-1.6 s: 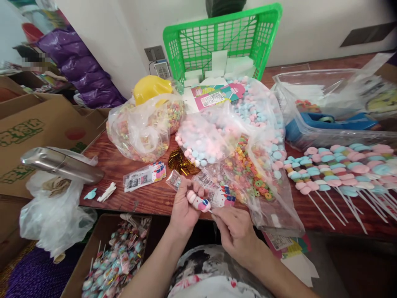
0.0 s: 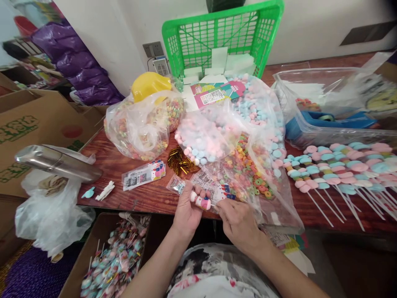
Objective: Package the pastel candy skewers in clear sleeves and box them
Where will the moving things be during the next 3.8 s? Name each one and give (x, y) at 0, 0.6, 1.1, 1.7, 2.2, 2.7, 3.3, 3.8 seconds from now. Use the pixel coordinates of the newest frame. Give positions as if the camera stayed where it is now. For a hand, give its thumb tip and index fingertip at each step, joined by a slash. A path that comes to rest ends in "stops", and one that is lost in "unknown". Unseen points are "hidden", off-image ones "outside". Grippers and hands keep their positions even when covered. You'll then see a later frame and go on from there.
pastel candy skewer: (202, 202) (203, 204) (205, 200) (214, 203) (229, 230) (232, 243) (240, 222) (220, 229)
clear printed sleeve: (185, 190) (189, 192) (195, 195) (213, 194) (231, 227) (233, 242) (244, 222) (221, 227)
left hand: (192, 180)/(193, 193) (197, 182)/(199, 193) (214, 192)/(214, 198) (234, 220)/(230, 229) (244, 236)/(237, 262) (247, 259)/(230, 277) (232, 229)/(232, 241) (221, 238)/(217, 250)
right hand: (219, 206)/(219, 214) (223, 216)/(220, 219) (218, 206)/(220, 219) (245, 213)/(229, 205) (237, 219)/(229, 219) (243, 240)/(235, 240) (241, 229)/(229, 218) (226, 223)/(225, 231)

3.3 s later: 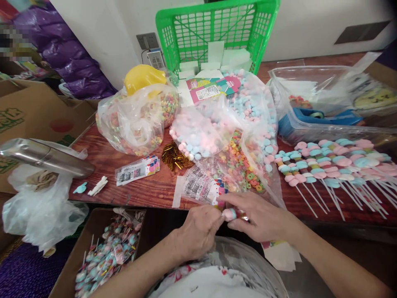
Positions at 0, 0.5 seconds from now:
pastel candy skewer: (231, 214) (212, 221)
clear printed sleeve: (234, 214) (213, 220)
left hand: (223, 221)/(223, 232) (212, 229)/(209, 241)
right hand: (232, 220)/(220, 210) (217, 215)/(216, 223)

